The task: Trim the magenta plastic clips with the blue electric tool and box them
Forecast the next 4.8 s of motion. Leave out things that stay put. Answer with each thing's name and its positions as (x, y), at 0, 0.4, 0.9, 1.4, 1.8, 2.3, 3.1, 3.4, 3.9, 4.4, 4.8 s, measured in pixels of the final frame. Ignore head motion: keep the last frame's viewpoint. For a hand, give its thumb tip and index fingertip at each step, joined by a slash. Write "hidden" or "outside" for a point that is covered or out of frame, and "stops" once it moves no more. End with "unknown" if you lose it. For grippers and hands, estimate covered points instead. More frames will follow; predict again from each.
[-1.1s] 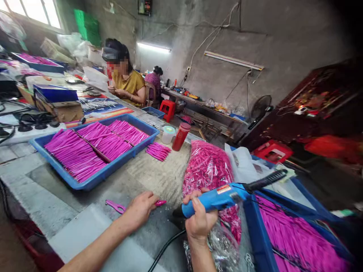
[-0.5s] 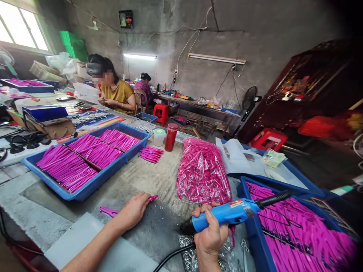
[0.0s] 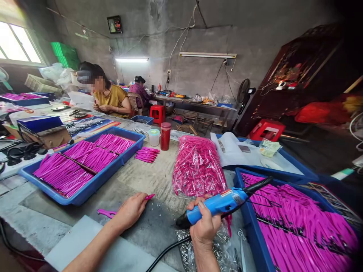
magenta plastic clip: (147, 197) (148, 197) (149, 197) (149, 197) (149, 198) (149, 197) (146, 200) (148, 201) (152, 209) stops
left hand: (146, 201)/(146, 205) (146, 202)/(146, 205) (145, 202)/(145, 206) (146, 201)/(145, 205) (145, 202)/(145, 205) (146, 201)/(146, 205) (143, 202)/(145, 203) (147, 202)/(146, 205) (151, 209)/(149, 214) (151, 210)/(149, 216) (151, 211)/(150, 218)

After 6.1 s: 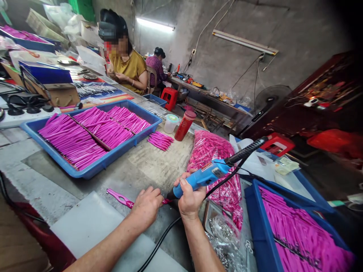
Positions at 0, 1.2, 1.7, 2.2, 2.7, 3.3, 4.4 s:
blue electric tool: (201, 178) (182, 168) (221, 188) (224, 193) (224, 193) (206, 180) (185, 166)
magenta plastic clip: (164, 202) (163, 205) (169, 202) (173, 209) (177, 207) (172, 203) (167, 200)
right hand: (184, 178)/(193, 173) (166, 178)/(173, 173) (201, 184)/(208, 181) (206, 188)/(212, 184) (207, 189)/(212, 186) (189, 178)/(197, 173) (167, 175)/(174, 172)

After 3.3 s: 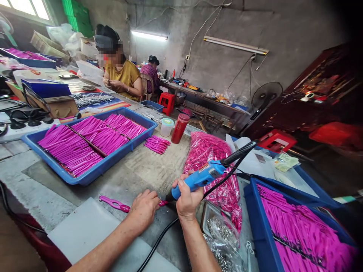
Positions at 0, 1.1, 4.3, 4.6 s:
blue electric tool: (199, 180) (179, 168) hidden hidden
magenta plastic clip: (162, 203) (161, 203) (116, 198) (116, 198)
magenta plastic clip: hidden hidden (158, 167) (151, 184)
left hand: (157, 204)/(157, 208) (156, 204)/(158, 209) (156, 168)/(154, 170) (150, 185)/(148, 187)
right hand: (182, 179)/(191, 174) (162, 178)/(168, 174) unknown

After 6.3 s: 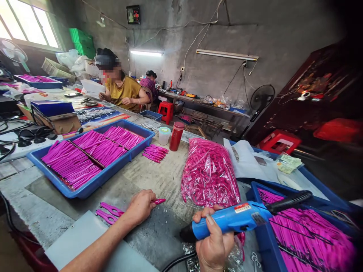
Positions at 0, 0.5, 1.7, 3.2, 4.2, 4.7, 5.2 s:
blue electric tool: (231, 219) (191, 181) (177, 178) (194, 185) (181, 178) (175, 173) (179, 174)
magenta plastic clip: (157, 202) (152, 200) (150, 198) (151, 205) stops
left hand: (153, 204)/(153, 206) (156, 205)/(155, 208) (155, 203)/(157, 207) (153, 209)/(153, 216) stops
right hand: (209, 215)/(215, 209) (173, 183)/(183, 178) (160, 182)/(169, 176) (175, 187)/(184, 182) (164, 181)/(174, 176) (159, 181)/(168, 176) (163, 179)/(174, 175)

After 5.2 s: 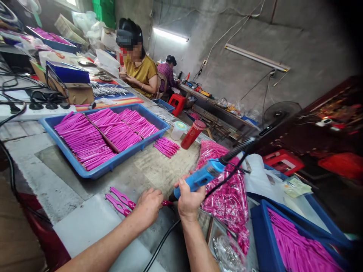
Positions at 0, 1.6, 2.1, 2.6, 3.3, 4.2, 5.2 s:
blue electric tool: (200, 178) hidden hidden (253, 239) stops
magenta plastic clip: (165, 202) (134, 199) stops
magenta plastic clip: hidden (163, 154) (162, 159) (164, 181) (164, 201) stops
left hand: (160, 203)/(159, 208) (161, 155)/(162, 157) (161, 158)/(159, 160) (164, 183)/(161, 184) (161, 205)/(158, 207) stops

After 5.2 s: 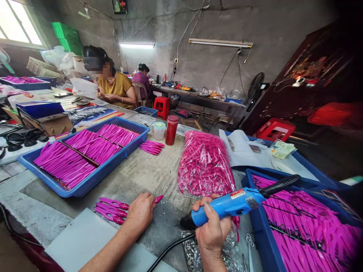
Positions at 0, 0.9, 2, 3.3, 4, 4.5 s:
blue electric tool: (227, 206) (183, 174) (175, 175) (214, 195) (195, 185) (190, 182)
magenta plastic clip: (157, 200) (158, 201) (159, 201) (166, 213) stops
left hand: (154, 204)/(152, 208) (153, 204)/(155, 208) (152, 205)/(156, 209) (161, 214)/(161, 220) stops
right hand: (207, 202)/(213, 198) (165, 177)/(176, 171) (157, 182)/(166, 175) (191, 195)/(200, 189) (176, 187)/(185, 182) (172, 186)/(181, 183)

